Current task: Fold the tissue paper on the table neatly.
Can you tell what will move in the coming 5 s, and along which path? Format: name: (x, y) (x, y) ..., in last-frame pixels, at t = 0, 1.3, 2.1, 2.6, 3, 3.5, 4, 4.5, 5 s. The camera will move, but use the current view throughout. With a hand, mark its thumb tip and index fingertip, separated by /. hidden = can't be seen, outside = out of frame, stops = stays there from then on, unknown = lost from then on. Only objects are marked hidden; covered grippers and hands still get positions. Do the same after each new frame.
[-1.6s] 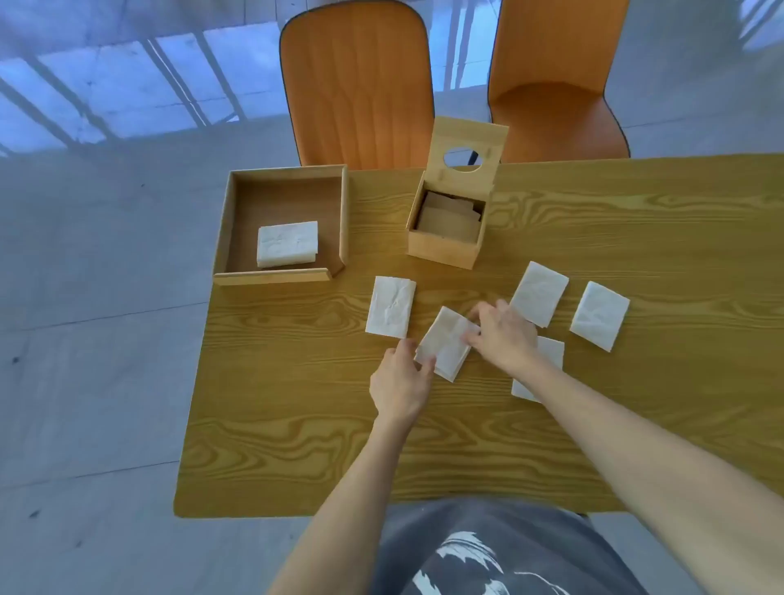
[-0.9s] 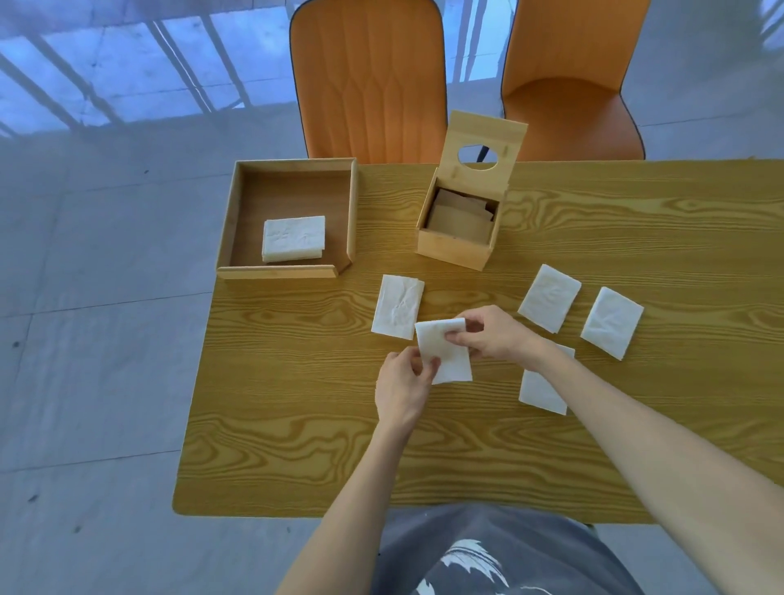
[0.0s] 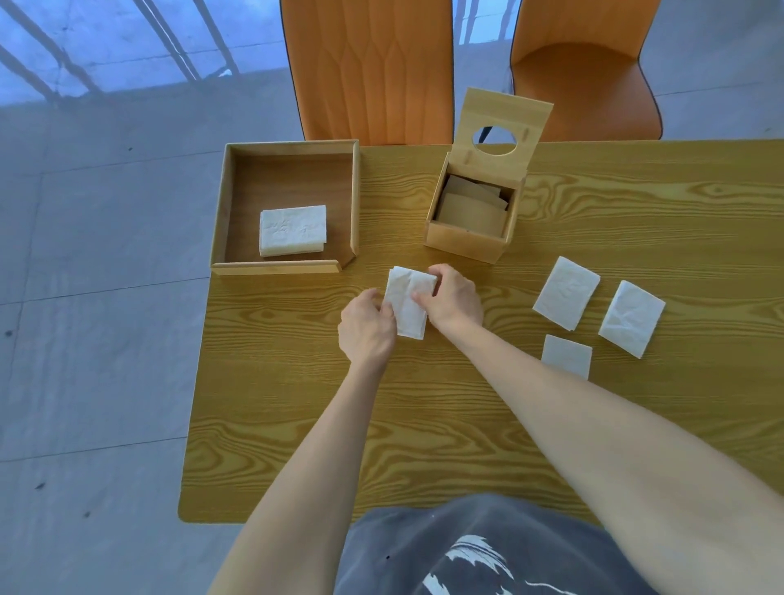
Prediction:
folded white tissue: (409, 301) (486, 366) (496, 375) (482, 370) (490, 368) (490, 359) (483, 360) (485, 368) (489, 363)
folded white tissue: (396, 294) (469, 343) (475, 353) hidden hidden hidden hidden hidden hidden
folded white tissue: (567, 358) (569, 379) (572, 381) (535, 366) (503, 371) (500, 362) (492, 363) (494, 372) (498, 366)
folded white tissue: (566, 293) (566, 293) (566, 293) (566, 293) (566, 293) (566, 293) (551, 308) (543, 335) (537, 335)
left hand: (385, 297)/(375, 290) (475, 362)/(465, 354) (484, 377)/(475, 363) (478, 368)/(472, 360) (480, 368)/(475, 361) (487, 366)/(466, 352) (477, 364)/(460, 351) (478, 374)/(460, 359) (484, 367)/(463, 353)
right hand: (416, 290)/(431, 270) (582, 372)/(603, 372) (572, 383)/(593, 366) (533, 368)/(554, 342) (506, 372)/(526, 355) (527, 337)/(534, 331) (540, 335)/(546, 324) (558, 349)/(583, 337) (552, 347)/(574, 345)

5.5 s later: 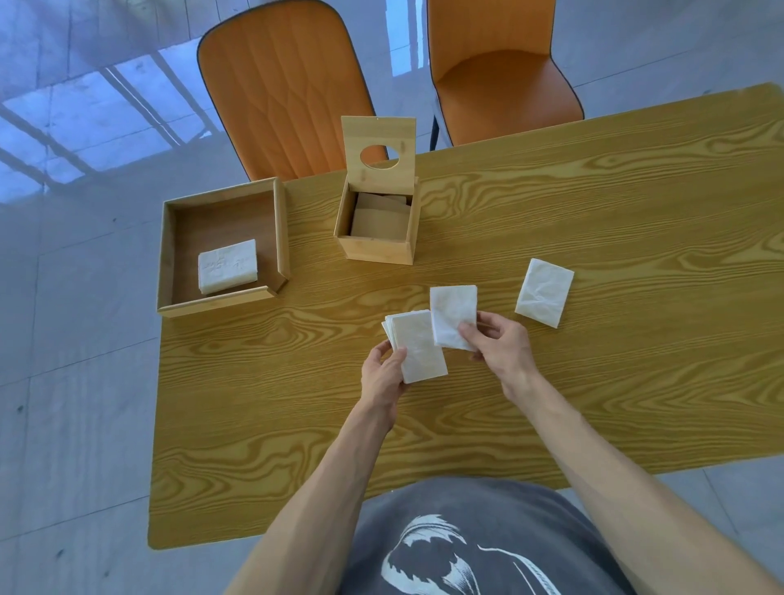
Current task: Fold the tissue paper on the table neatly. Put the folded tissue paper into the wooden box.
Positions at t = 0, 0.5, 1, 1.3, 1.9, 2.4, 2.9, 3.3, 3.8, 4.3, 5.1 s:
folded white tissue: (415, 346) (422, 342) (444, 332) (450, 329) (451, 324) (442, 333) (429, 346) (425, 346) (407, 338) (411, 359) (398, 340)
folded white tissue: (453, 317) (426, 342) (447, 332) (454, 329) (455, 323) (445, 333) hidden hidden hidden hidden hidden
folded white tissue: (544, 292) (544, 292) (544, 292) (544, 291) (537, 292) (503, 298) (435, 345) (428, 346) hidden hidden hidden
left hand: (405, 349)/(395, 342) (420, 344)/(407, 339) (438, 333)/(424, 325) (446, 329)/(430, 322) (445, 323)/(434, 316) (430, 330)/(425, 326) (411, 343)/(414, 345) (424, 354)/(410, 341) (397, 356)/(381, 332) (389, 376)/(390, 356) (373, 347)/(370, 334)
right hand: (460, 327)/(468, 314) (432, 348)/(440, 339) (510, 315)/(510, 316) (558, 295)/(571, 293) (542, 292)/(556, 300) (514, 301)/(523, 300) (442, 347)/(451, 342) (433, 353)/(454, 332) (429, 358)/(430, 345) (429, 367)/(427, 353) (415, 343)/(418, 331)

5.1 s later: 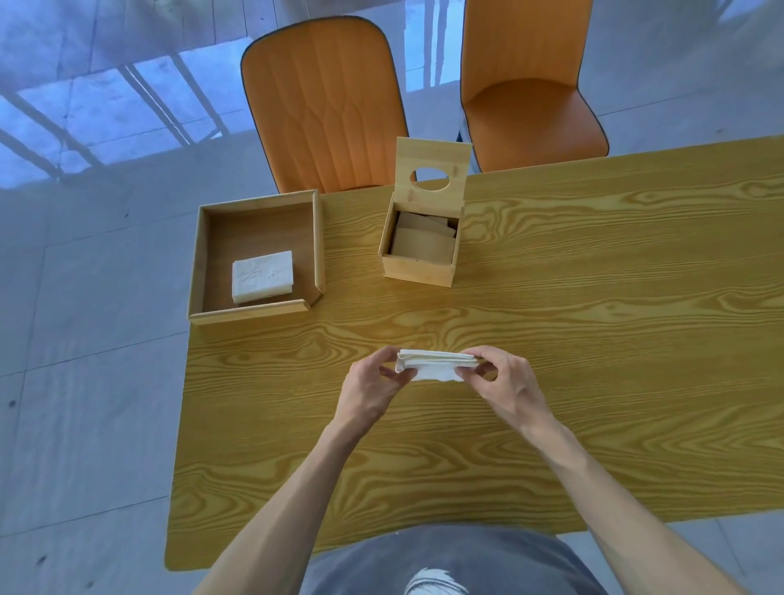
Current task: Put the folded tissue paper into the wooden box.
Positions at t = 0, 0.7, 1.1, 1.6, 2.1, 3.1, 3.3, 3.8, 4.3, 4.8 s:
folded white tissue: (436, 364) (420, 223) (425, 233) (427, 242) stops
left hand: (415, 371)/(411, 357) (397, 216)/(395, 209) (401, 223)/(394, 221) (398, 227)/(387, 242) (397, 243)/(384, 215) (257, 289)/(254, 300) (232, 289)/(231, 285) (224, 270)/(217, 269) (240, 286)/(228, 281) (235, 282)/(235, 271)
right hand: (458, 370)/(459, 358) (443, 226)/(448, 215) (447, 228)/(452, 213) (444, 216)/(447, 218) (447, 228)/(449, 214) (327, 251)/(335, 254) (292, 262)/(302, 269) (279, 263)/(276, 273) (272, 269)/(282, 253) (268, 277)/(267, 248)

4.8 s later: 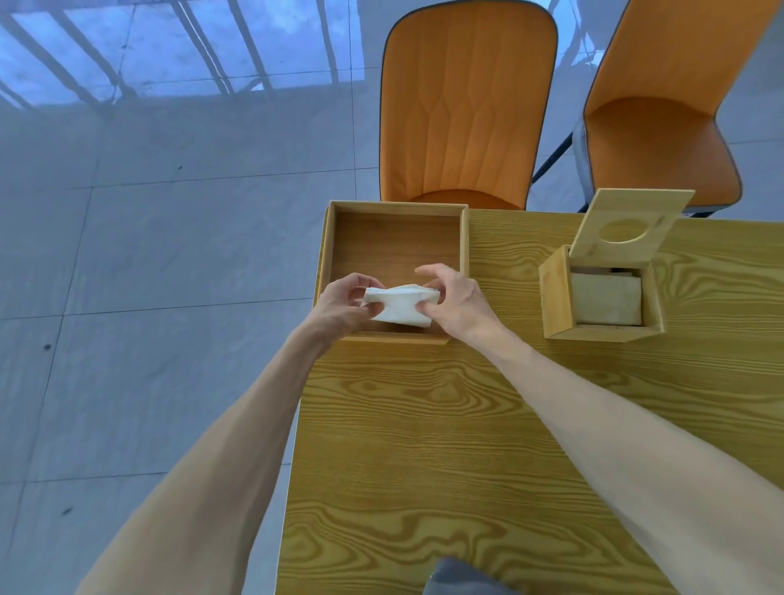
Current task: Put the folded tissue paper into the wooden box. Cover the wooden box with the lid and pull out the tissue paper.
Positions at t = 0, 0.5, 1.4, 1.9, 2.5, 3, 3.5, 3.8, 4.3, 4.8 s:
thick stack of white tissues: (401, 304) (401, 304) (497, 301) (677, 306) (694, 306) (703, 298) (726, 302) stops
wooden box lid with oval hole: (627, 228) (627, 228) (627, 228) (627, 228) (627, 228) (627, 228) (627, 227) (632, 261) (638, 273) (634, 286)
left hand: (384, 306)/(384, 292) (381, 316)/(387, 296) (460, 294)/(451, 278) (598, 272)/(578, 272) (599, 270)/(582, 268) (592, 271)/(570, 234) (587, 288)/(581, 233) (588, 282)/(589, 249) (609, 259)/(578, 259) (606, 291)/(574, 279)
right hand: (421, 305)/(418, 269) (425, 304)/(417, 286) (514, 297)/(509, 279) (661, 280)/(663, 269) (657, 278)/(652, 270) (646, 279)/(673, 235) (653, 282)/(670, 225) (657, 279)/(666, 252) (685, 261)/(668, 261) (671, 293)/(672, 276)

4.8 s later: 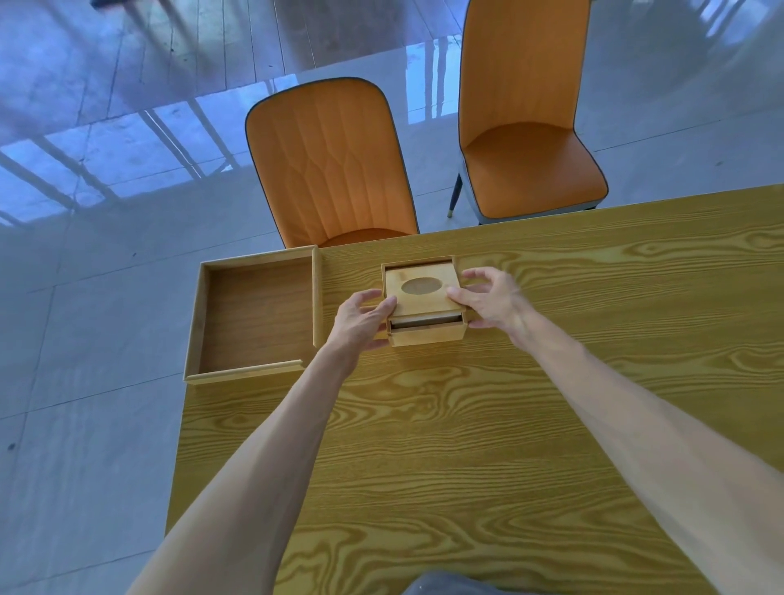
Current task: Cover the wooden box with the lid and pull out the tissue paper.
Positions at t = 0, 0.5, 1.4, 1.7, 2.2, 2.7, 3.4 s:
left hand: (396, 298)/(384, 293) (397, 307)/(384, 295) (408, 307)/(381, 286) stops
right hand: (447, 290)/(462, 275) (447, 299)/(463, 279) (408, 292)/(407, 281) (414, 278)/(419, 287) (422, 288)/(427, 285) (417, 291)/(422, 278) (441, 268)/(433, 268)

